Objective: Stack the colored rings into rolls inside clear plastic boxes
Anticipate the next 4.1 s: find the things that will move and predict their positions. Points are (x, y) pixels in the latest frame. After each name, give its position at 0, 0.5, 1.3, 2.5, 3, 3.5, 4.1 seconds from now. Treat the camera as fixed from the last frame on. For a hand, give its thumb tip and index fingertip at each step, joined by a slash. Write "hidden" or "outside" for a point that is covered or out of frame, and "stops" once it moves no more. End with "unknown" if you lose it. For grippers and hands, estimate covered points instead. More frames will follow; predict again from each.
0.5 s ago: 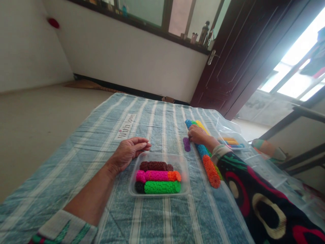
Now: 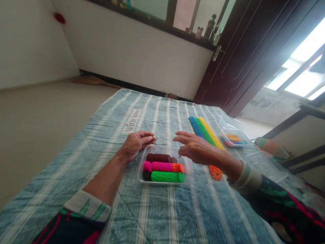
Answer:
brown ring: (180, 155) (172, 160) (173, 161) (171, 160) hidden hidden hidden
left hand: (154, 138)/(154, 136) (154, 138)/(154, 136) (155, 139)/(155, 136) (155, 138)/(153, 136) (167, 161)/(170, 167) (166, 164)/(168, 169) (172, 167)/(168, 170)
right hand: (182, 153)/(181, 157) (172, 160)/(174, 163) (170, 155)/(173, 157) (174, 157)/(174, 161) (178, 158)/(172, 162) (177, 158)/(173, 160) (182, 169)/(185, 169)

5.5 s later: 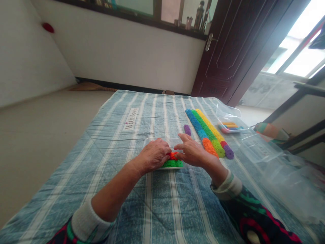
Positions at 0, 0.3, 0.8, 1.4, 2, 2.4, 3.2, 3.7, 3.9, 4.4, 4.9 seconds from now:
purple ring: (188, 133) (188, 133) (188, 133) (186, 133) (186, 134) (177, 146) (168, 151) stops
left hand: (169, 156)/(167, 161) (169, 156)/(168, 161) (168, 156)/(166, 160) (163, 152)/(164, 159) (163, 151)/(169, 152) (165, 149)/(170, 147) (164, 150)/(170, 147) (164, 149)/(171, 143) (165, 149)/(171, 142) (165, 148)/(171, 141) (164, 149)/(171, 146)
right hand: (176, 156)/(174, 152) (174, 156)/(174, 156) (192, 131)/(187, 126) (189, 134)/(187, 133) (189, 134)/(187, 133) (178, 146)/(177, 145) (172, 149)/(166, 154) (171, 148)/(166, 151) (171, 148)/(166, 150) (174, 147)/(168, 150) (185, 131)/(182, 135)

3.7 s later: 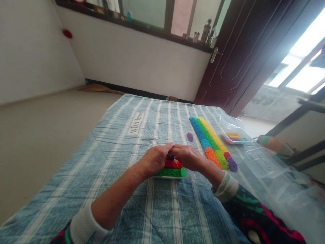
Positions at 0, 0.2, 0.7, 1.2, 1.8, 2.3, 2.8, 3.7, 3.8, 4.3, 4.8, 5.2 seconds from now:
purple ring: (190, 138) (190, 138) (190, 138) (190, 138) (189, 137) (189, 137) (188, 137) (173, 156) stops
left hand: (168, 156)/(175, 150) (169, 156)/(175, 150) (169, 155)/(175, 148) (167, 156)/(175, 153) (161, 141)/(164, 140) (146, 137)/(147, 137) (145, 140)/(145, 139) stops
right hand: (175, 156)/(169, 159) (175, 156)/(169, 157) (178, 155)/(172, 157) (190, 139)/(187, 142) (192, 140)/(189, 139) (192, 140)/(190, 137) (191, 140)/(189, 139) (176, 158)/(177, 161) (177, 156)/(177, 161) (196, 135)/(193, 134) (189, 139)/(189, 136) (192, 139)/(190, 138)

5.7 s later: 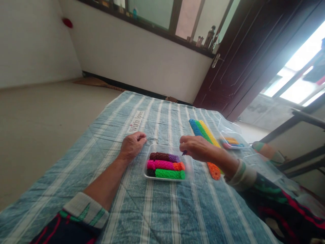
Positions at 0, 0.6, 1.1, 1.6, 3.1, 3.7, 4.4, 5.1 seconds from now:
purple ring: (184, 153) (181, 159) (180, 159) (179, 159) (179, 156) (180, 160) (178, 158) (176, 159)
left hand: (146, 139)/(146, 138) (146, 140)/(147, 139) (146, 139)/(147, 138) (146, 139)/(147, 138) (185, 167)/(179, 168) (181, 168)/(181, 170) (181, 168)/(182, 171) (165, 159)/(166, 161)
right hand: (186, 151)/(185, 154) (183, 156)/(180, 159) (183, 161)/(179, 161) (182, 160)/(178, 160) (181, 157)/(177, 158) (180, 156)/(179, 158) (181, 158)/(179, 158) (179, 164)/(178, 162)

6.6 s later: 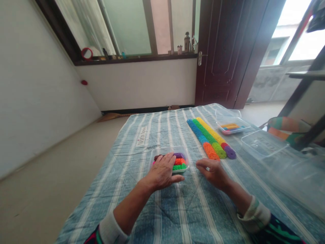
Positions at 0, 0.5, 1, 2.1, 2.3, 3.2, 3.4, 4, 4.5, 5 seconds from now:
left hand: (183, 180)/(177, 160) (190, 180)/(184, 158) (186, 178)/(178, 159) (186, 183)/(183, 160) (191, 182)/(186, 160) (180, 174)/(172, 164) (176, 171)/(169, 162) (171, 166)/(166, 151) (169, 165)/(166, 154) (155, 161)/(153, 158)
right hand: (198, 166)/(195, 170) (197, 170)/(195, 175) (197, 171)/(195, 175) stops

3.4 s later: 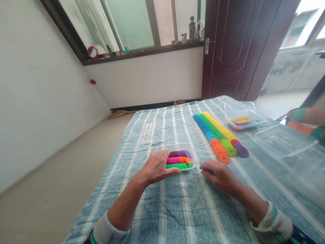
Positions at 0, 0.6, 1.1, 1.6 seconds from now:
left hand: (181, 170)/(174, 159) (175, 163)/(170, 148) (174, 163)/(170, 151) (159, 158)/(157, 155)

